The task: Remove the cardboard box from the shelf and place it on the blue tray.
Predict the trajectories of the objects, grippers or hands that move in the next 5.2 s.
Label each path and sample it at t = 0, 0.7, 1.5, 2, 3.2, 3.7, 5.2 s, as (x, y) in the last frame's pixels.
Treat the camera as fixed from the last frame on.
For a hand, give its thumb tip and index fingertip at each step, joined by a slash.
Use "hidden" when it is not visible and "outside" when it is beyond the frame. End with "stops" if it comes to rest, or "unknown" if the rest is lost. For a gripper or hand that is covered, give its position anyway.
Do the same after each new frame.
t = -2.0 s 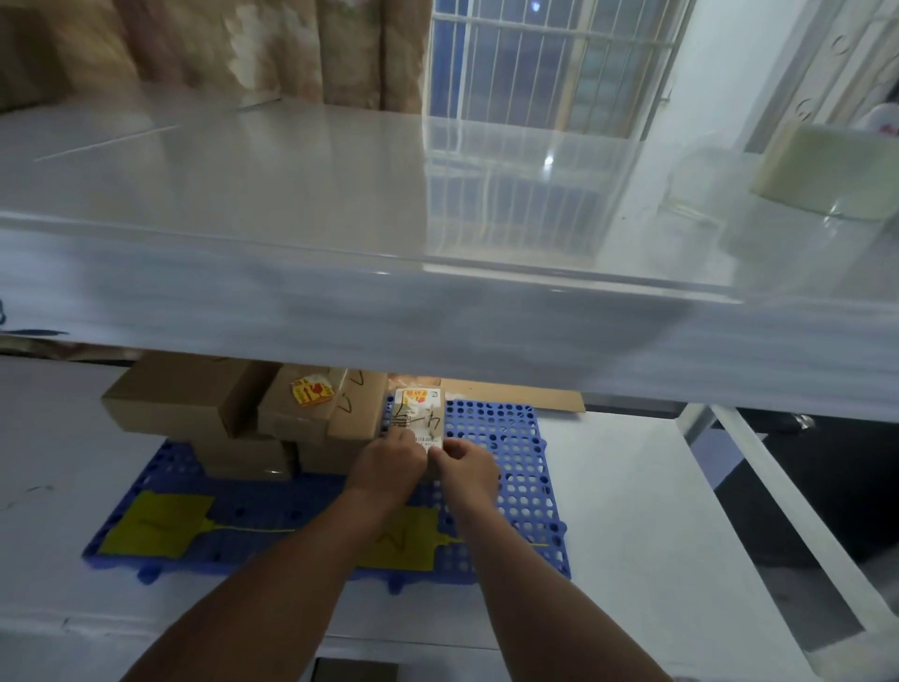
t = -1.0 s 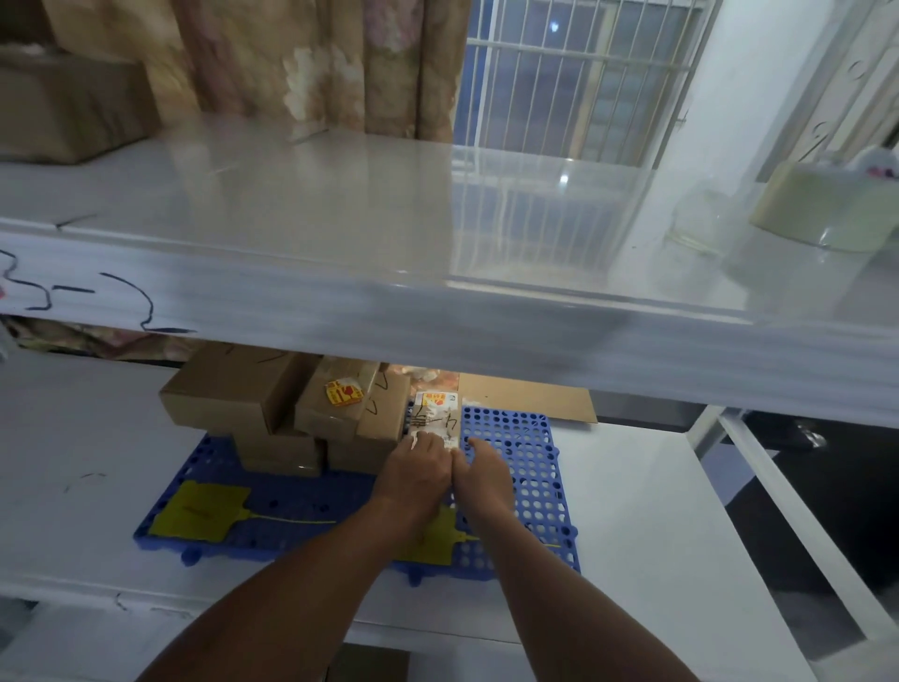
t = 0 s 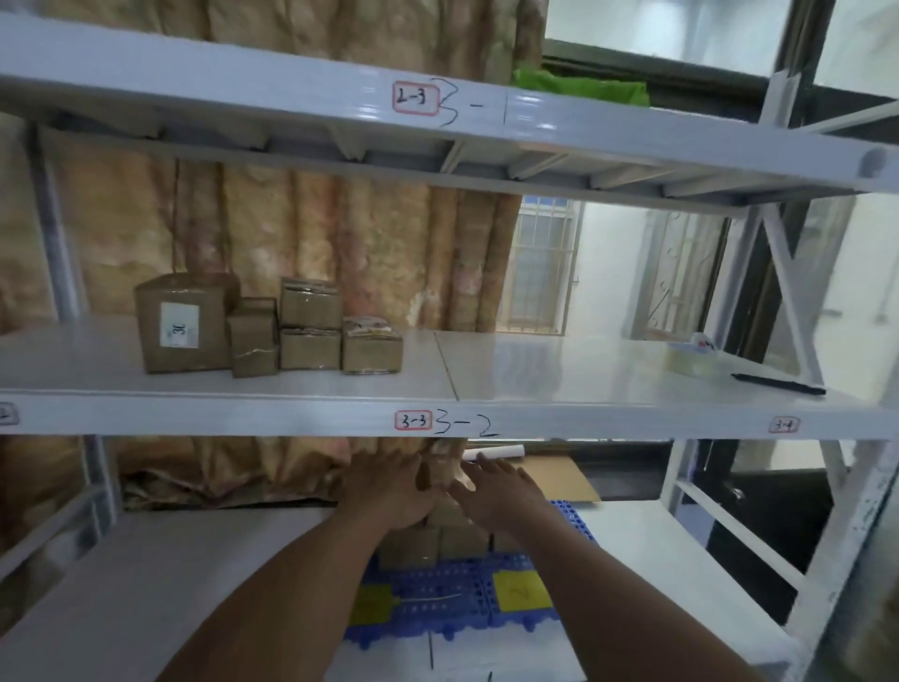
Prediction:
large cardboard box labelled 4-4: (187, 322) (187, 322) (187, 322) (198, 322) (275, 277) (580, 498) (573, 513)
left hand: (450, 473)/(428, 447) (282, 501)/(260, 455) (98, 290)/(105, 279) (115, 265)/(137, 282) (230, 296)/(229, 300) (551, 521)/(551, 533) (571, 520)/(559, 509)
right hand: (447, 480)/(463, 454) (291, 508)/(332, 472) (108, 290)/(183, 287) (120, 281)/(212, 283) (252, 293)/(323, 314) (653, 497)/(637, 529) (595, 504)/(595, 525)

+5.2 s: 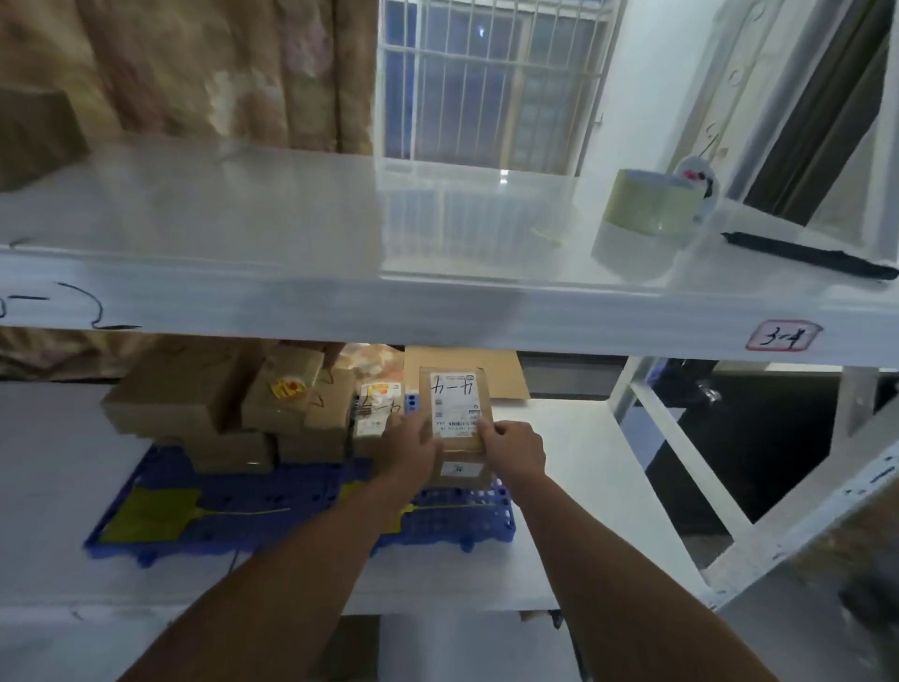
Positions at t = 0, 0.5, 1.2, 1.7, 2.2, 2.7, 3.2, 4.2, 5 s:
large cardboard box labelled 4-4: (457, 423) (449, 423) (445, 419) (438, 413) stops
left hand: (438, 437)/(431, 420) (432, 427)/(425, 426) (413, 421)/(405, 410) (399, 413)/(379, 398) (82, 407)/(140, 379) outside unknown
right hand: (481, 416)/(480, 441) (473, 413)/(473, 431) (485, 408)/(482, 427) (459, 400)/(475, 395) (170, 409)/(247, 347) outside unknown

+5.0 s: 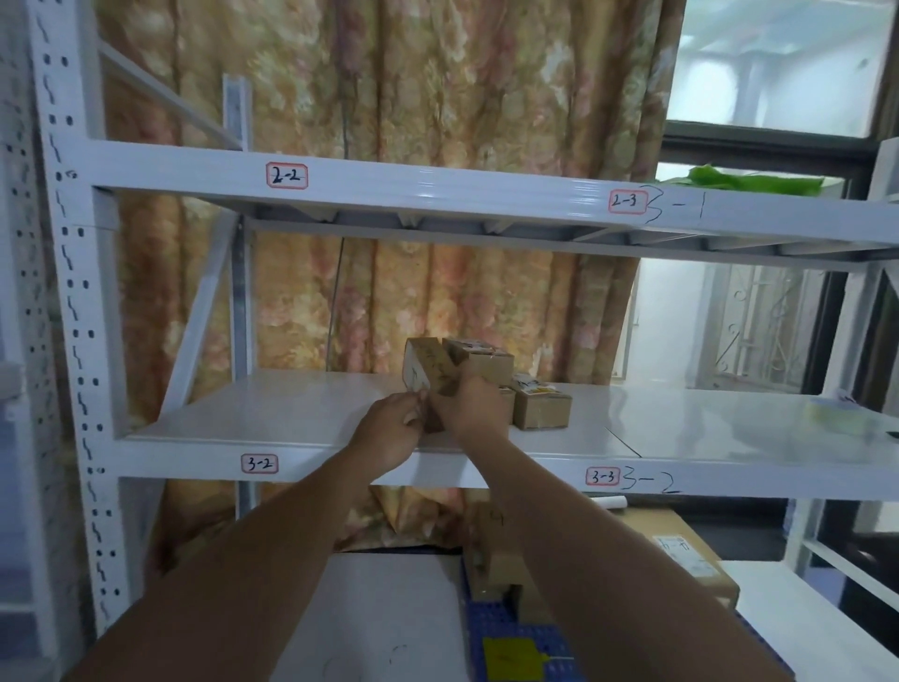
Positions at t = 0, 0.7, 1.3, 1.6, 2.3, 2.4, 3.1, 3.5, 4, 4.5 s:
large cardboard box labelled 4-4: (688, 565) (688, 565) (688, 565) (688, 565) (688, 565) (688, 565) (688, 563) (674, 571) stops
small cardboard box labelled 2-3: (428, 377) (429, 360) (652, 441) (872, 549) outside outside (768, 584) (739, 581) (730, 580) (726, 579)
left hand: (414, 423)/(429, 416) (415, 390)/(404, 368) (622, 456)/(628, 456) (840, 561)/(832, 561) (892, 601)/(882, 601) (875, 584)/(868, 591) (743, 611)/(736, 590) (705, 610)/(712, 582) (655, 588)/(652, 575) (631, 596)/(623, 564)
right hand: (429, 390)/(453, 381) (457, 378)/(466, 384) (691, 459)/(690, 451) outside outside outside (781, 588)/(775, 590) (753, 584)/(749, 589) (741, 580)/(737, 587) (737, 579)/(732, 586)

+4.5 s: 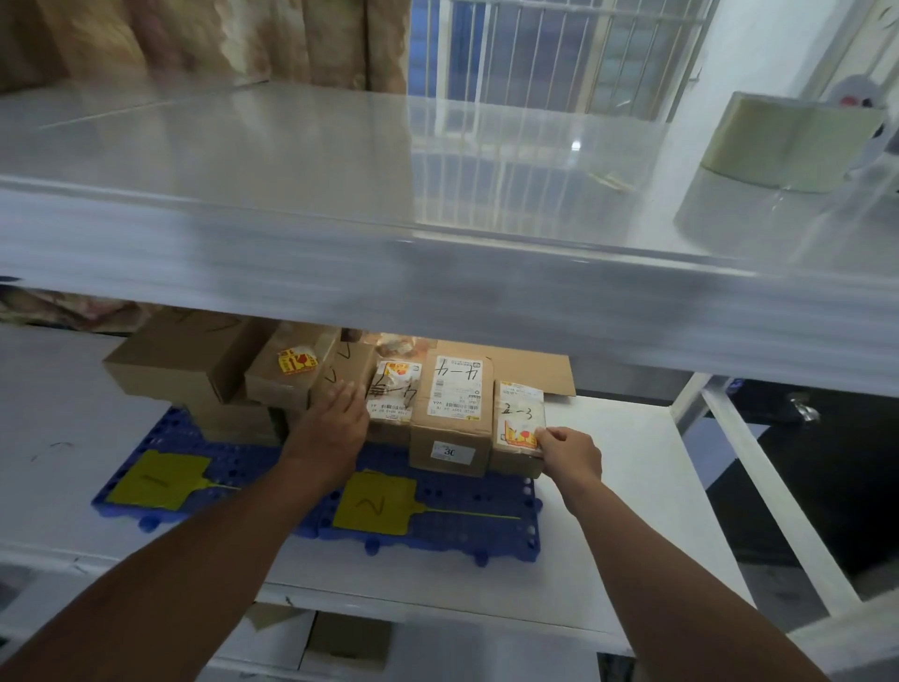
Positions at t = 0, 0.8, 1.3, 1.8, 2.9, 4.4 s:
left hand: (347, 431)/(364, 391) (328, 513)/(329, 505) (345, 453)/(332, 424) outside/(70, 365) unknown
right hand: (543, 426)/(541, 432) (549, 429)/(551, 439) (455, 438)/(480, 407) (26, 458)/(158, 388) unknown

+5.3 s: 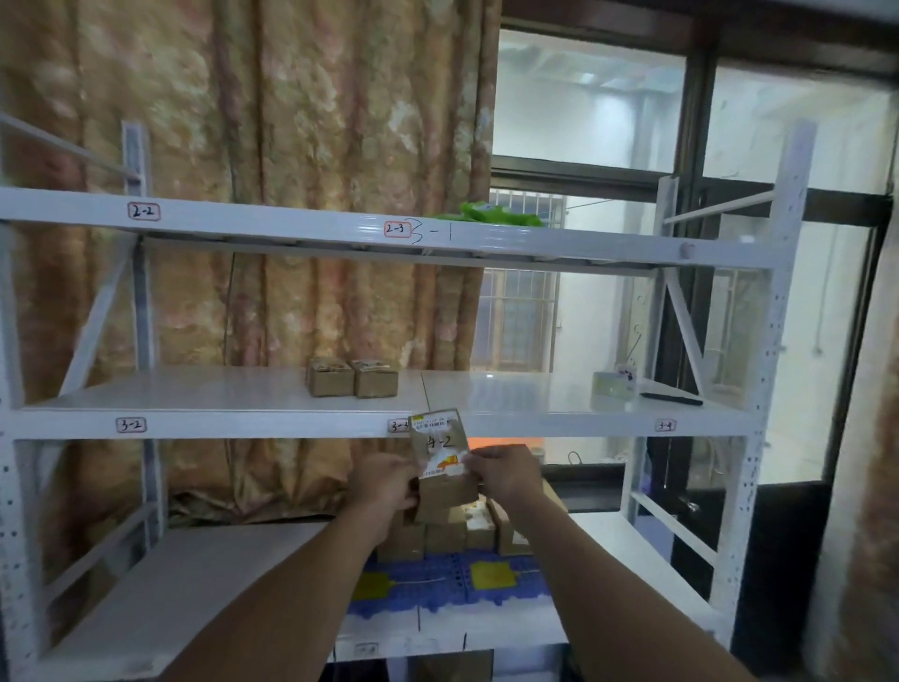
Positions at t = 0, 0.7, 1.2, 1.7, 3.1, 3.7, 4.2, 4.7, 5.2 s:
small cardboard box labelled 3-2: (442, 457) (540, 519) (510, 487) (480, 500) stops
left hand: (422, 463)/(419, 467) (542, 530)/(535, 528) (510, 491)/(505, 495) (478, 497)/(473, 493) (491, 477)/(476, 487) (456, 460)/(448, 447) (388, 440)/(366, 425) (310, 398)/(291, 384) (292, 383)/(278, 381)
right hand: (456, 459)/(459, 459) (566, 522)/(570, 528) (525, 487)/(523, 490) (495, 495)/(495, 494) (493, 477)/(494, 468) (467, 465)/(475, 454) (417, 438)/(428, 419) (341, 390)/(362, 379) (320, 377)/(336, 369)

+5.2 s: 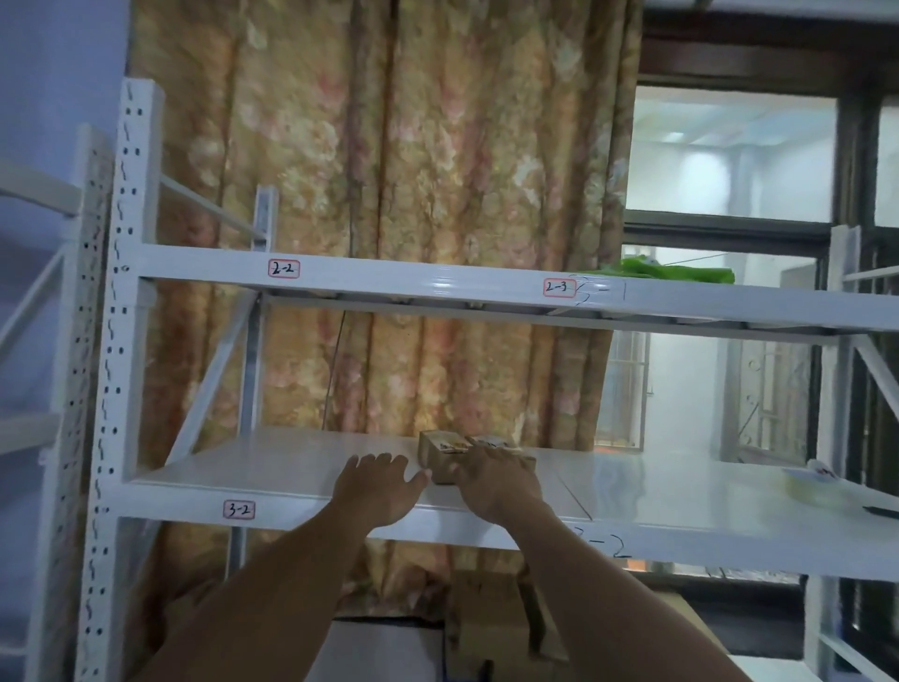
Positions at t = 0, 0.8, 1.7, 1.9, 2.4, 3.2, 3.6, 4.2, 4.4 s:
small cardboard box labelled 4-4 with yellow sticker: (444, 454) (403, 459) (502, 443) (574, 458) (816, 626) (724, 655) (683, 631) (667, 637) (666, 637)
left hand: (424, 470)/(400, 463) (393, 442)/(383, 456) (485, 466)/(479, 454) (561, 483)/(557, 473) (835, 662)/(823, 655) (723, 665)/(728, 673) (681, 641)/(687, 649) (660, 627)/(663, 635) (658, 626)/(650, 627)
right hand: (460, 466)/(472, 453) (423, 456)/(416, 457) (522, 459)/(521, 456) (604, 479)/(600, 473) outside/(892, 669) (762, 662)/(764, 673) (719, 637)/(712, 643) (695, 631)/(689, 634) (693, 629)/(688, 629)

